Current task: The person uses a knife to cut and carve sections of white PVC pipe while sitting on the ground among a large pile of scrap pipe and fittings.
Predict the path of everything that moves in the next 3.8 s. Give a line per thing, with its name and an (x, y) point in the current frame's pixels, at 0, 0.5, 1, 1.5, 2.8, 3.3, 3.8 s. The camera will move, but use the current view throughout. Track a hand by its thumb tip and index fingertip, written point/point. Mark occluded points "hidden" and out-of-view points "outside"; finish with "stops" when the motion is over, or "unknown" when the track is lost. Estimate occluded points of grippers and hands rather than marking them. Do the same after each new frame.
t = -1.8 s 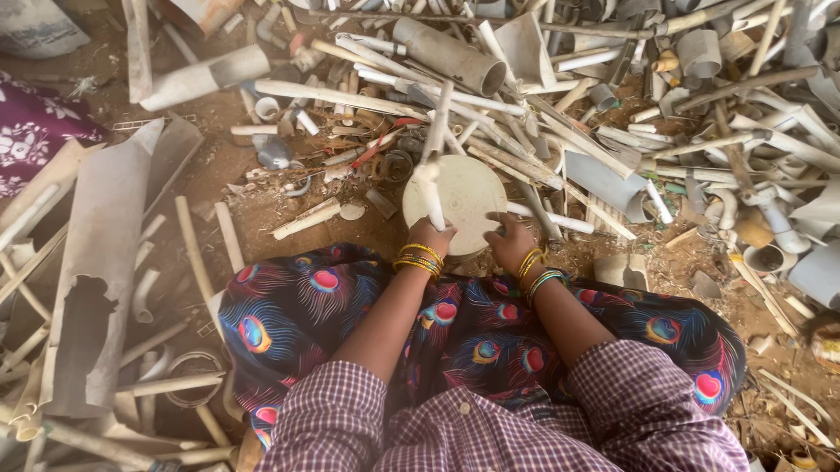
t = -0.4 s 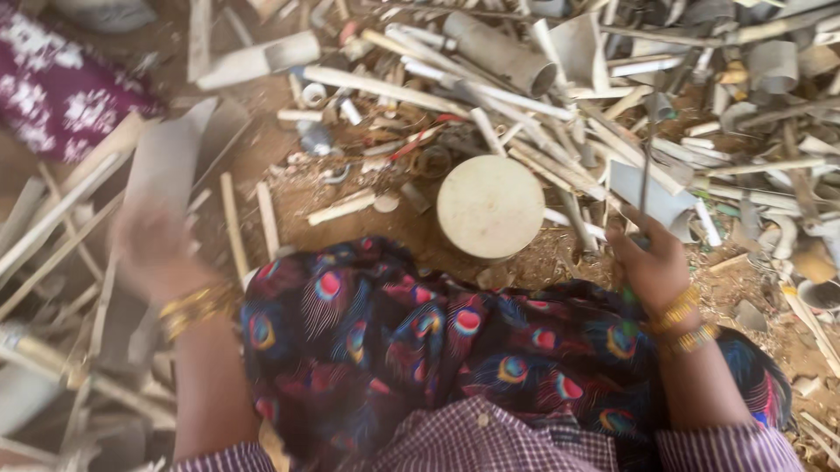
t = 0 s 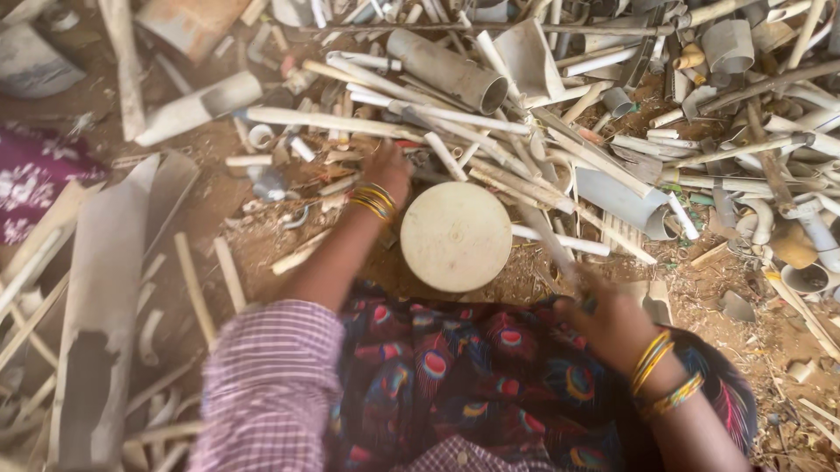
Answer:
green-handled knife: (551, 246) (510, 277) (509, 248) (583, 251) hidden (489, 261) (560, 215)
long white PVC pipe: (441, 114) (441, 114) (423, 109) (389, 189) (386, 240) (390, 245) (417, 203)
shorter white PVC pipe: hidden (384, 106) (408, 104) (349, 171) (363, 225) (375, 225) (406, 187)
left hand: (402, 173)/(404, 162) (458, 145)/(462, 119) (456, 133)/(464, 120) (386, 190)/(382, 168) (387, 230)/(383, 217) (386, 227)/(382, 215) (377, 193)/(385, 197)
right hand: (560, 307)/(575, 267) (539, 334)/(545, 276) (538, 309)/(544, 257) (564, 245)/(576, 215) (431, 304)/(441, 267) (469, 265)/(479, 244) (522, 243)/(522, 233)

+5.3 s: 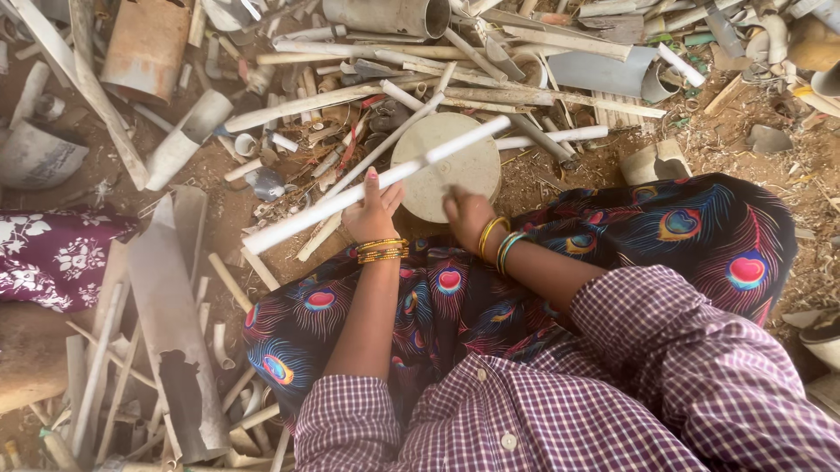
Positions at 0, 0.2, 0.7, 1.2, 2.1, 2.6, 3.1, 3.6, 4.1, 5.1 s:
green-handled knife: (436, 177) (401, 171) (439, 162) (436, 171) (415, 184) (484, 158) (516, 119) (462, 148) (483, 119) (481, 124)
long white PVC pipe: (377, 184) (380, 187) (379, 190) (379, 189) (383, 187) (362, 189) (350, 215) (337, 206) (327, 207) (155, 353)
left hand: (371, 172)/(377, 176) (376, 174)/(378, 176) (382, 174)/(385, 177) (386, 176)/(387, 175) (390, 180)/(389, 177) (361, 176)/(361, 176) (413, 194)/(409, 178) (368, 172)/(368, 174) (366, 173)/(363, 179) (254, 264)/(252, 269)
right hand: (444, 204)/(445, 195) (442, 206)/(441, 191) (448, 193)/(448, 187) (446, 197)/(445, 192) (441, 204)/(435, 202) (471, 157)/(469, 166) (487, 142)/(490, 158) (456, 172)/(455, 189) (471, 155)/(463, 156) (480, 145)/(467, 168)

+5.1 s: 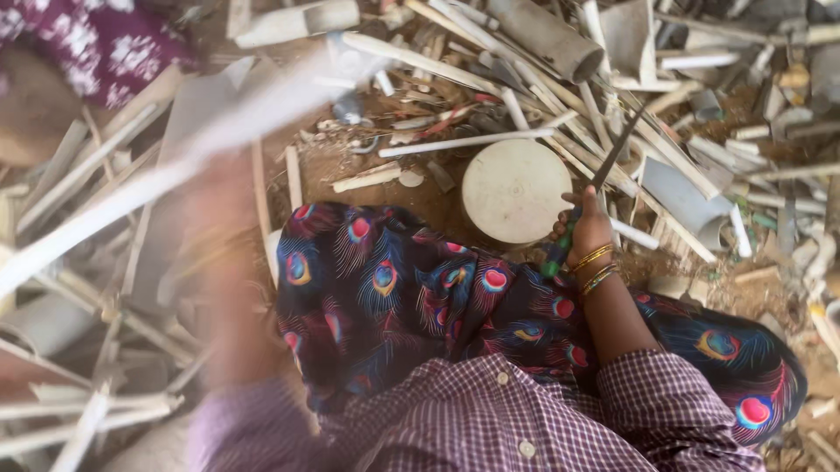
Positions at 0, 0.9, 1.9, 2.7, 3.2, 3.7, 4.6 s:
green-handled knife: (606, 168) (574, 179) (558, 181) (498, 154) (535, 165) (497, 167) (507, 166)
shorter white PVC pipe: (466, 142) (465, 147) (502, 155) (512, 169) (510, 170) (503, 169) (496, 167)
left hand: (319, 151)/(311, 154) (540, 139)/(536, 137) (484, 106)/(480, 94) (480, 139)/(477, 139) (479, 141)/(479, 131) (475, 136)/(467, 137) (469, 136)/(465, 137)
right hand: (593, 185)/(564, 196) (546, 214)/(557, 208) (529, 208)/(534, 199) (509, 207)/(514, 177) (521, 205)/(526, 184) (509, 215)/(516, 188) (519, 206)/(527, 179)

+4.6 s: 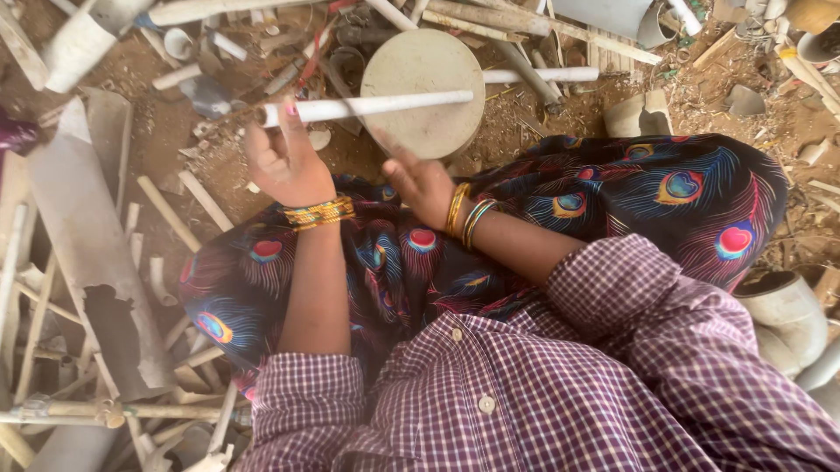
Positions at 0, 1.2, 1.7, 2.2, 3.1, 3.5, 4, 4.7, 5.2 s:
green-handled knife: (357, 111) (403, 114) (354, 130) (416, 97) (409, 101) (407, 103) (377, 119) (360, 123) (406, 107)
shorter white PVC pipe: (367, 106) (357, 114) (355, 114) (352, 108) (353, 105) (352, 103) (350, 108) (339, 111) (341, 113)
left hand: (288, 108)/(287, 109) (333, 108)/(329, 106) (322, 105)/(318, 106) (323, 109)/(319, 105) (329, 100)/(317, 103) (332, 98)/(326, 102) (328, 95)/(320, 98) (333, 103)/(331, 103) (328, 103)/(325, 110)
right hand: (396, 147)/(388, 112) (406, 148)/(406, 120) (393, 163)/(386, 131) (416, 148)/(418, 125) (402, 149)/(400, 117) (413, 145)/(416, 119) (403, 139)/(398, 99) (393, 151)/(387, 122) (410, 167)/(407, 135)

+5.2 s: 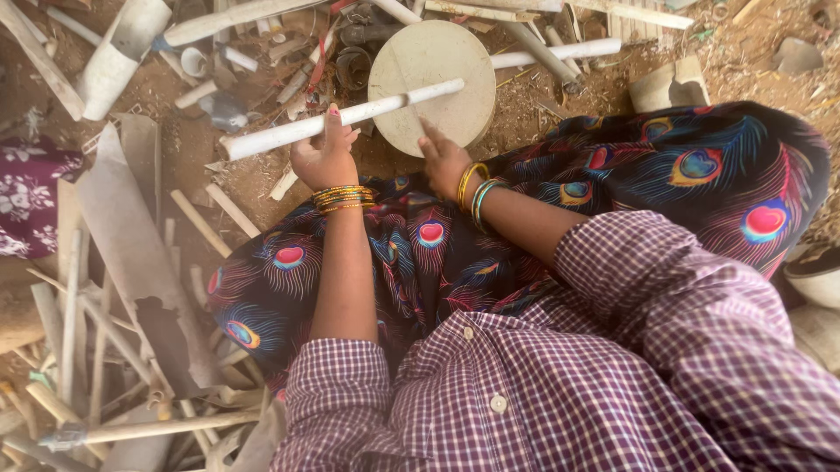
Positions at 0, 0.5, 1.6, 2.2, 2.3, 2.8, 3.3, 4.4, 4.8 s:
green-handled knife: (409, 105) (385, 134) (413, 102) (436, 106) (450, 103) (406, 116) (452, 109) (427, 114) (423, 105)
left hand: (330, 110)/(329, 116) (331, 108)/(334, 118) (339, 112)/(342, 126) (336, 120)/(335, 127) (338, 121)/(330, 124) (339, 124)/(333, 123) (337, 133)/(326, 126) (336, 137)/(328, 123) (342, 133)/(339, 121)
right hand: (418, 165)/(412, 133) (403, 158)/(398, 128) (416, 149)/(412, 127) (441, 140)/(440, 124) (446, 136)/(447, 121) (435, 144)/(432, 126) (449, 141)/(454, 126) (435, 146)/(435, 129) (432, 140)/(430, 127)

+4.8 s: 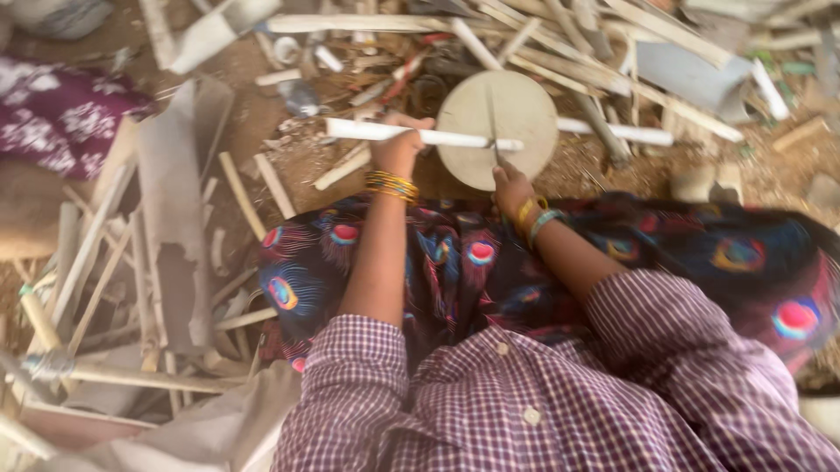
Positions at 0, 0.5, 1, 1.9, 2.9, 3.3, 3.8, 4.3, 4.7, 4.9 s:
green-handled knife: (493, 134) (480, 136) (502, 144) (465, 142) (462, 155) (462, 154) (464, 145) (502, 155) (498, 154) (463, 143)
shorter white PVC pipe: (424, 136) (419, 136) (434, 134) (410, 135) (407, 141) (408, 136) (400, 131) (399, 137) (397, 146) (381, 143)
left hand: (418, 138)/(418, 127) (439, 137)/(432, 126) (447, 140)/(446, 130) (432, 134)/(429, 131) (430, 136)/(427, 135) (435, 127)/(425, 134) (431, 136)/(425, 137) (426, 129)/(416, 137) (421, 131)/(411, 143) (409, 129)/(402, 139)
right hand: (494, 167)/(492, 155) (497, 173)/(493, 167) (505, 172)/(502, 164) (486, 184)/(482, 168) (480, 186)/(474, 170) (481, 186)/(474, 172) (484, 185)/(479, 174) (492, 186)/(487, 177) (483, 229)/(485, 208) (475, 177)/(478, 162)

